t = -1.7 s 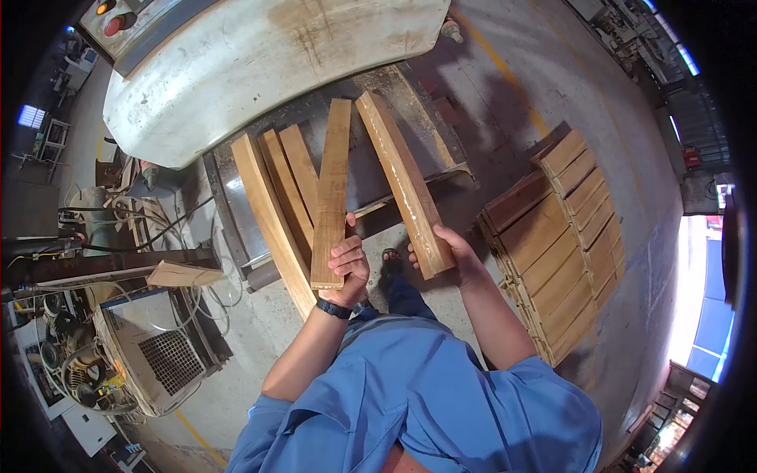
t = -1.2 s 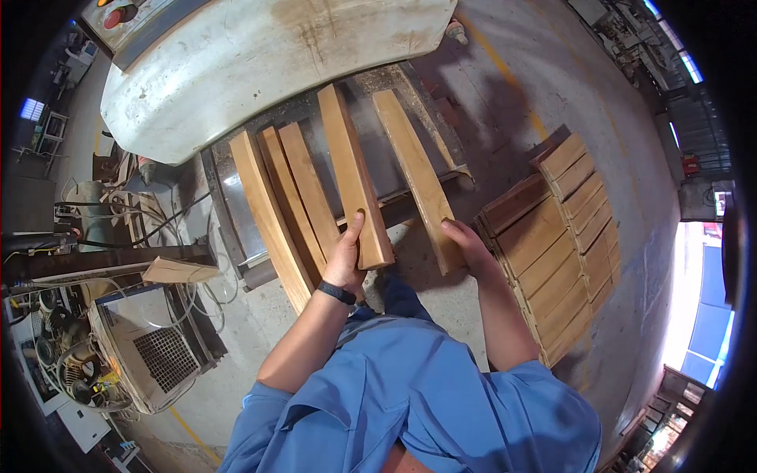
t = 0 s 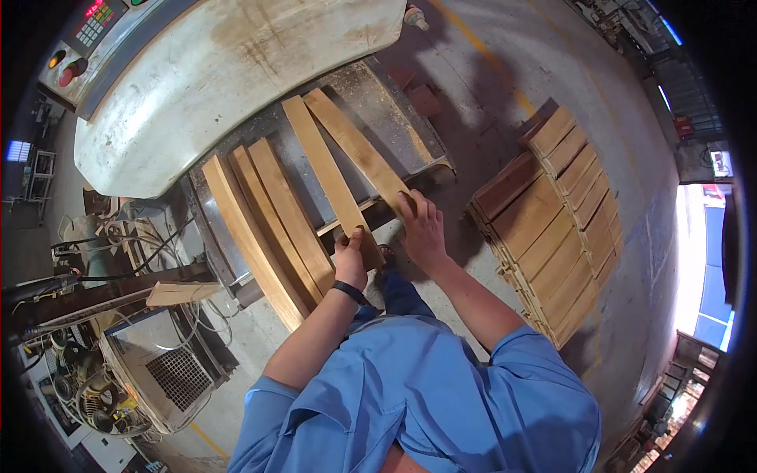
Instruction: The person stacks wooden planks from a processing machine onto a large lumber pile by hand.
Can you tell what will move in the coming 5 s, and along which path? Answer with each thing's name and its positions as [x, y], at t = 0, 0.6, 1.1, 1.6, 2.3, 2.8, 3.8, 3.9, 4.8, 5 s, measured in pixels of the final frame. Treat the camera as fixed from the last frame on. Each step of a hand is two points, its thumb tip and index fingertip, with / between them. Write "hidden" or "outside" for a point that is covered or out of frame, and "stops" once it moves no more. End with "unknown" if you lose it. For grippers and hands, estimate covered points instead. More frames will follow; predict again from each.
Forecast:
brown wooden plank: [332, 181] [328, 180] [312, 165] [258, 135] [201, 172] [201, 172] [201, 172] [201, 172] hidden hidden
wooden plank with white-marked edge: [360, 151] [364, 156] [327, 153] [281, 117] [231, 147] [231, 147] [231, 147] hidden hidden hidden
tan wooden plank: [292, 210] [292, 210] [292, 210] [292, 210] [292, 210] [289, 219] [211, 174] stops
golden wooden plank: [273, 225] [273, 225] [273, 225] [273, 225] [273, 225] [273, 225] [273, 225] [272, 235] [236, 249] [214, 236]
pale wooden plank: [248, 244] [248, 244] [248, 244] [248, 244] [256, 244] [261, 244] [260, 243] [261, 244] [259, 255] [261, 253]
left hand: [356, 228]/[354, 230] [352, 234]/[344, 230] [358, 234]/[353, 225] [261, 269]/[248, 255] [267, 299]/[263, 295] [279, 303]/[284, 293] [280, 304]/[284, 291] [281, 304]/[286, 289] [271, 316]/[279, 299] [263, 315]/[281, 300]
right hand: [404, 228]/[404, 194] [410, 229]/[412, 209] [387, 260]/[368, 233] [325, 176]/[312, 147] [311, 218]/[319, 191] [354, 276]/[362, 250] [304, 275]/[316, 248] [305, 292]/[312, 262] [317, 300]/[302, 266] [290, 256]/[277, 230]

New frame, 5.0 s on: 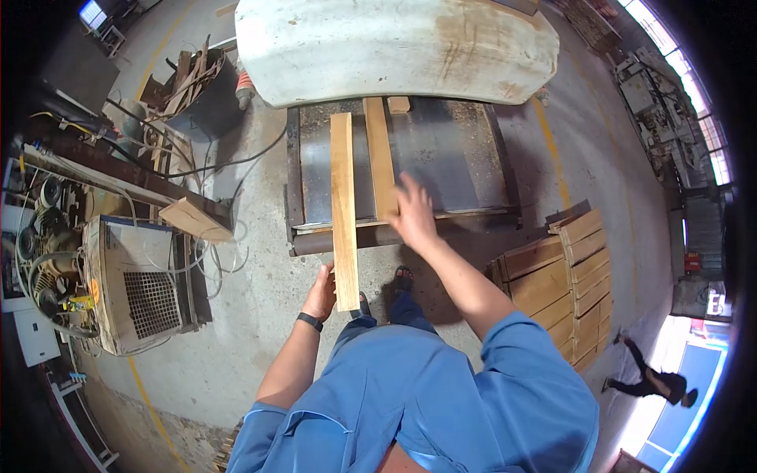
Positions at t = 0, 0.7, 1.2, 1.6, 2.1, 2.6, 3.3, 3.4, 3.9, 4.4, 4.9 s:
golden wooden plank: [381, 160] [395, 129] [395, 129] [395, 129] [395, 129] [395, 129] hidden hidden hidden hidden hidden
pale wooden plank: [344, 212] [384, 203] [450, 186] [434, 199] [438, 203] [436, 213] [442, 172] [443, 154] [437, 125] [437, 124] hidden
orange-brown wooden plank: hidden [343, 209] [337, 218] [332, 218] [333, 219] [359, 229] [424, 169] [431, 149] [425, 121] [426, 109] hidden
left hand: [327, 266]/[342, 263] [351, 270]/[337, 268] [329, 264]/[357, 272] [310, 263]/[347, 257] [325, 269]/[341, 269] [357, 286]/[352, 272] [421, 232]/[416, 204] [433, 222]/[441, 190] [435, 169]/[443, 152] [432, 149]/[443, 129] [452, 121]/[444, 105]
right hand: [390, 222]/[393, 194] [397, 254]/[395, 248] [447, 254]/[469, 229] [447, 248]/[447, 245] [452, 252]/[445, 256] [448, 262]/[452, 258] [440, 259]/[448, 228] [450, 227]/[453, 197] [445, 184]/[451, 145] [477, 194]/[483, 176] [471, 306]/[478, 302]

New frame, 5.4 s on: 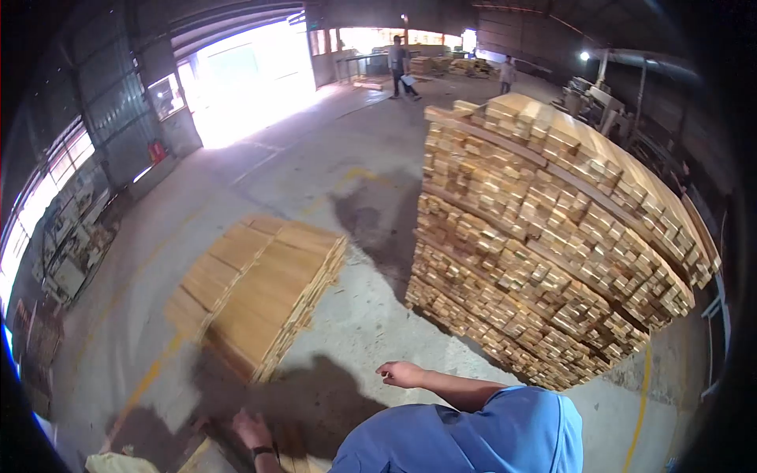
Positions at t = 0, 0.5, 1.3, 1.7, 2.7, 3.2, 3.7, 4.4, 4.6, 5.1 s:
left hand: [258, 417]/[245, 411] [401, 319]/[395, 307] [489, 118]/[486, 95] [493, 133]/[510, 103] [491, 127]/[511, 103] [491, 126]/[509, 101] [491, 125]/[509, 101] [493, 114]/[503, 100] [494, 114]/[503, 101] [493, 101]/[502, 90]
right hand: [385, 382]/[378, 372] [527, 286]/[526, 273] [544, 143]/[548, 118] [526, 148]/[526, 109] [532, 144]/[526, 109] [532, 142]/[525, 108] [527, 134]/[530, 109] [516, 119]/[521, 105] [515, 119]/[523, 106] [513, 104]/[522, 99]

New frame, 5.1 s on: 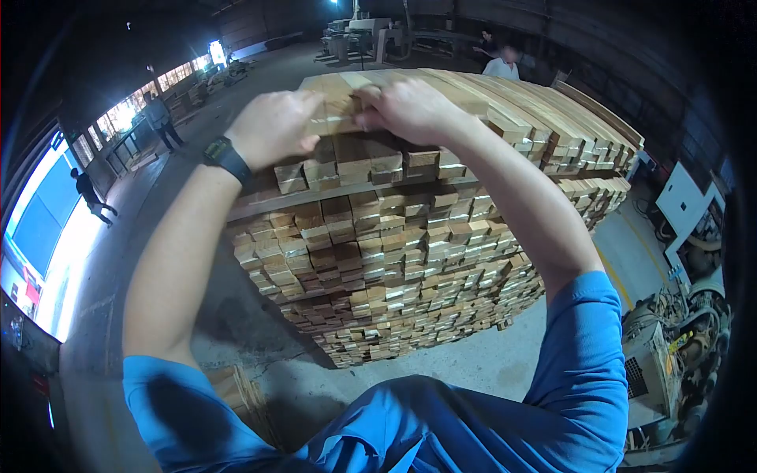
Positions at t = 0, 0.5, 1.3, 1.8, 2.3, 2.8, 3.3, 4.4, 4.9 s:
bundle of wooden planks: [384, 92] [374, 127] [393, 157] [385, 195] [349, 251] outside hidden outside outside
left hand: [311, 134]/[318, 101] [298, 215]/[307, 160] [265, 177]/[299, 171] [311, 295]/[322, 257] [392, 459]/[325, 404] outside unknown
right hand: [358, 120]/[364, 97] [360, 196]/[366, 157] [508, 150]/[481, 162] [538, 229]/[491, 212] [530, 246]/[475, 238] [450, 464]/outside unknown

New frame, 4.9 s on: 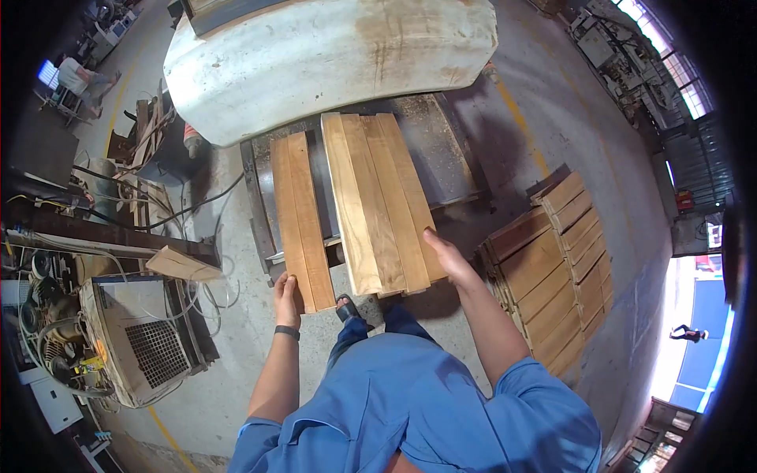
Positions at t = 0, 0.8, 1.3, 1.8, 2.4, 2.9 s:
wooden plank with white-streaked edge: hidden [425, 184] [423, 165] [422, 176] [418, 172] [398, 134]
right hand: [424, 230]/[416, 232] [432, 231]/[427, 231] [441, 226]/[460, 221] [453, 241]/[462, 218] [458, 258]/[449, 234] [417, 170]/[415, 145]

